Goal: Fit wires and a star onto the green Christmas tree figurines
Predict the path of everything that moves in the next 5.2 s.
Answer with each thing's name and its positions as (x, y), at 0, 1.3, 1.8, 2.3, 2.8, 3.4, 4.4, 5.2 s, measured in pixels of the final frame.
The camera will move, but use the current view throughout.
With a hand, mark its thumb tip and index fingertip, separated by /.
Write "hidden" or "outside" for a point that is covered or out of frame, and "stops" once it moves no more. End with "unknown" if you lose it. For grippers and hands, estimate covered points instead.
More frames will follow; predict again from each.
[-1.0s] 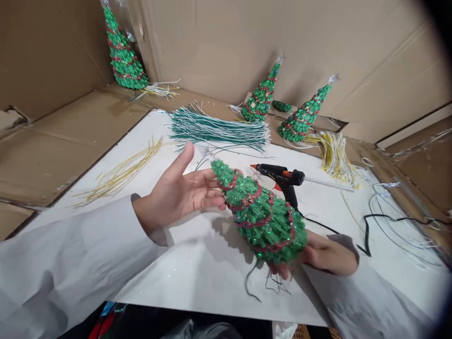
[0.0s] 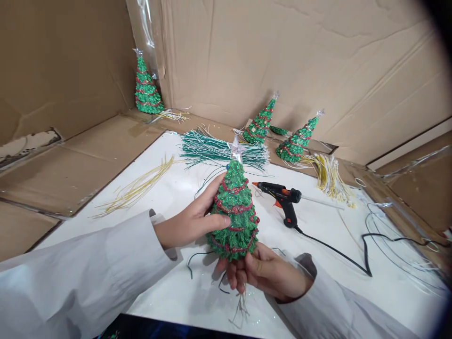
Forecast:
green Christmas tree figurine with star: (234, 211) (236, 209) (237, 218) (237, 205) (239, 203) (239, 202) (244, 203) (244, 204)
white pen-shaped pointed tool: hidden hidden hidden (350, 289) (308, 279) (300, 269) (295, 259) (293, 265)
yellow and white tree lead wires: (242, 304) (248, 285) (240, 286) (241, 262) (241, 261) (239, 261) (239, 267) (237, 266)
left hand: (232, 221)/(232, 172) (231, 226)/(245, 187) (239, 241)/(249, 202) (234, 232)/(245, 190) (238, 233)/(247, 185) (235, 233)/(245, 187) (238, 237)/(249, 190) (236, 236)/(249, 193)
right hand: (248, 257)/(225, 264) (247, 230)/(240, 217) (257, 247)/(264, 262) (311, 287)/(315, 284) (256, 250)/(252, 240) (250, 242)/(244, 236) (248, 237)/(241, 235) (252, 242)/(249, 233)

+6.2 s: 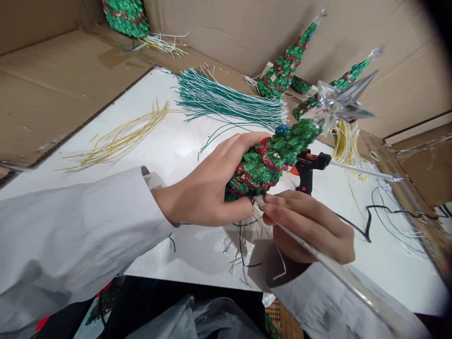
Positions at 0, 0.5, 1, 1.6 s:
white pen-shaped pointed tool: (323, 260) (324, 252) (325, 245) (320, 252)
left hand: (253, 205)/(284, 147) (250, 207)/(287, 151) (245, 204)/(287, 158) (256, 207)/(290, 160)

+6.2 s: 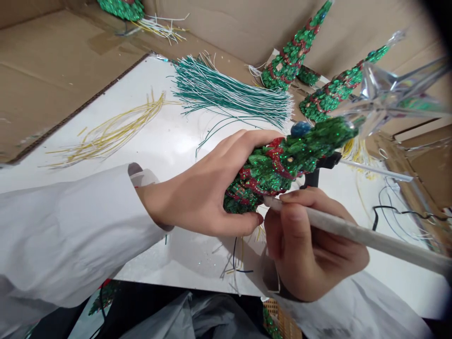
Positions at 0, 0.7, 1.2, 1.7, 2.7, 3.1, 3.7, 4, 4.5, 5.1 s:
green Christmas tree figurine with star: (279, 167) (280, 168) (280, 167) (281, 166) (279, 166) (274, 164) (273, 160) (269, 160) (275, 169) (272, 174)
white pen-shaped pointed tool: (350, 232) (349, 248) (350, 242) (336, 224) (311, 202) (341, 207) (335, 222) (337, 214) (315, 220) (294, 226)
yellow and white tree lead wires: (242, 251) (241, 253) (246, 252) (246, 247) (247, 248) (255, 242) (266, 232) (271, 228) hidden hidden
left hand: (255, 219)/(294, 156) (258, 220)/(299, 149) (259, 214)/(292, 148) (270, 211)/(295, 151) (270, 214)/(297, 149) (263, 209)/(292, 142) (269, 204)/(284, 120) (262, 200)/(278, 122) (259, 199)/(283, 127) (261, 204)/(281, 134)
right hand: (290, 206)/(285, 198) (297, 218)/(298, 212) (284, 206)/(295, 201) (283, 198)/(291, 201) (284, 194)/(289, 201) (307, 191)/(300, 210) (255, 194)/(267, 197) (264, 189)/(267, 197) (267, 195)/(268, 203) (267, 197)/(268, 203)

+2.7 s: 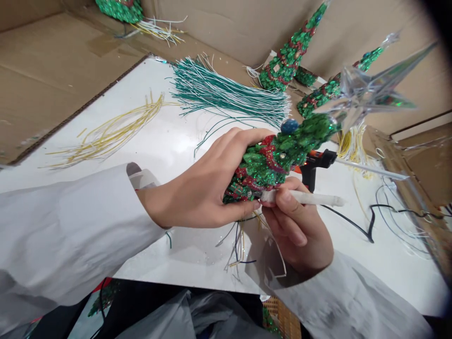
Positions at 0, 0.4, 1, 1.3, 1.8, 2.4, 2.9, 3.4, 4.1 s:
green Christmas tree figurine with star: (272, 163) (267, 161) (267, 157) (263, 158) (269, 166) (266, 171) (259, 168) (260, 174) (261, 152)
white pen-shaped pointed tool: (304, 198) (332, 202) (326, 217) (329, 209) (308, 216) (288, 222) (290, 229) (267, 228) (395, 260)
yellow and white tree lead wires: (242, 242) (250, 237) (261, 228) (266, 224) hidden hidden hidden hidden (281, 198)
left hand: (265, 210)/(289, 147) (259, 207)/(285, 140) (265, 201)/(276, 119) (258, 197)/(271, 121) (255, 197)/(276, 126) (257, 201)/(274, 132) (258, 201)/(270, 121) (256, 204)/(279, 129) (247, 183)/(291, 110)
right hand: (278, 190)/(283, 197) (300, 187)/(293, 206) (250, 191)/(262, 194) (260, 187)/(262, 194) (262, 193)/(264, 200) (263, 194)/(263, 201) (258, 198)/(262, 200) (265, 205)/(269, 224) (300, 220)/(303, 254)

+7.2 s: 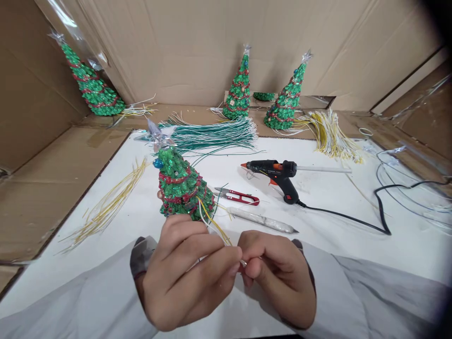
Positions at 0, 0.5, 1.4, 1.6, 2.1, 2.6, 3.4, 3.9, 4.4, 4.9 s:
yellow and white tree lead wires: (218, 227) (227, 215) (225, 207) (225, 208) (226, 210) (227, 216) (230, 211) stops
left hand: (229, 250)/(237, 253) (237, 254)/(246, 260) (227, 241)/(232, 254) (230, 242)/(234, 254) (227, 243)/(231, 258) (228, 248)/(235, 256) (230, 246)/(234, 257) (229, 241)/(234, 255) (228, 247)/(233, 264) (228, 245)/(229, 268)
right hand: (249, 266)/(243, 283) (247, 272)/(246, 281) (234, 253)/(234, 266) (237, 254)/(239, 265) (241, 254)/(242, 266) (242, 257)/(240, 267) (242, 259)/(238, 274) (242, 253)/(239, 271) (244, 253)/(237, 267) (239, 252)/(237, 273)

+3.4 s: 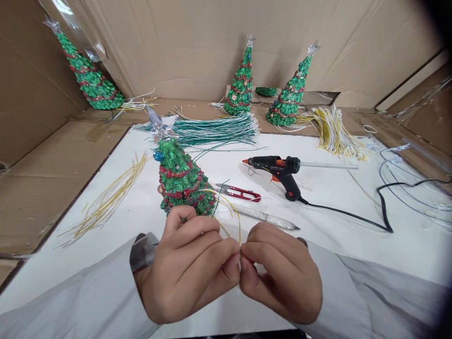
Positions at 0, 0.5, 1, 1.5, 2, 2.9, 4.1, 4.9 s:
yellow and white tree lead wires: (232, 207) (234, 207) (234, 207) (232, 209) (231, 207) (228, 212) (226, 216) (227, 209)
left hand: (232, 242)/(236, 253) (231, 237)/(235, 251) (230, 243)/(235, 260) (229, 240)/(230, 264) (228, 238)/(230, 257) (227, 249)/(224, 271) (222, 254)/(216, 278) (234, 252)/(232, 266)
right hand: (243, 255)/(240, 270) (243, 249)/(241, 267) (245, 249)/(239, 263) (240, 248)/(239, 269) (238, 248)/(233, 255) (238, 255)/(236, 274) (229, 269)/(236, 275) (249, 254)/(244, 272)

